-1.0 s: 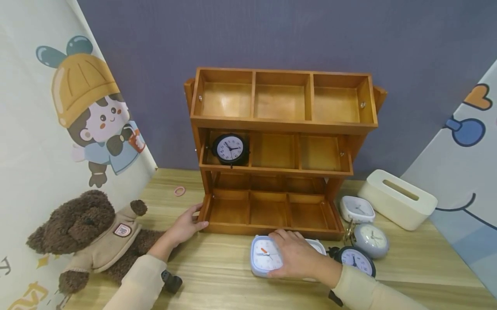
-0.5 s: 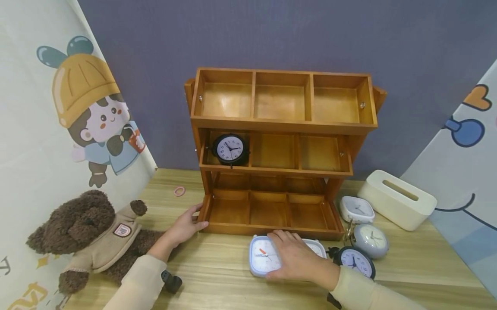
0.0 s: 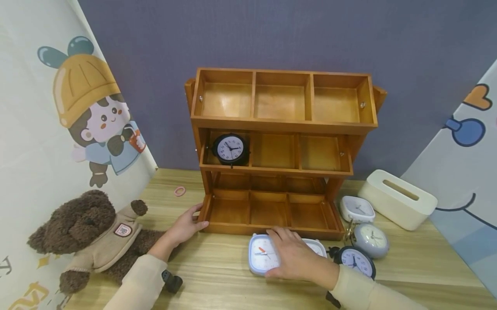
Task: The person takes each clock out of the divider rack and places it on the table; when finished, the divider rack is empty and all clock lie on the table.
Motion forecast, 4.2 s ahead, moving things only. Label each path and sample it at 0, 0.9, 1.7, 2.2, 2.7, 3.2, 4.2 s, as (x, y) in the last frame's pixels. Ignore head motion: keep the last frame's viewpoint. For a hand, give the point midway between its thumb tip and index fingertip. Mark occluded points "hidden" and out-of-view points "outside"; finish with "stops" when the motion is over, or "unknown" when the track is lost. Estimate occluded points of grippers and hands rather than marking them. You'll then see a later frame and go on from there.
black round twin-bell alarm clock: (230, 149) (230, 149) (228, 149) (228, 148) (229, 147) (224, 155) (216, 246)
right hand: (268, 254) (239, 166) (229, 147) (228, 146) (227, 145) (222, 154) (214, 247)

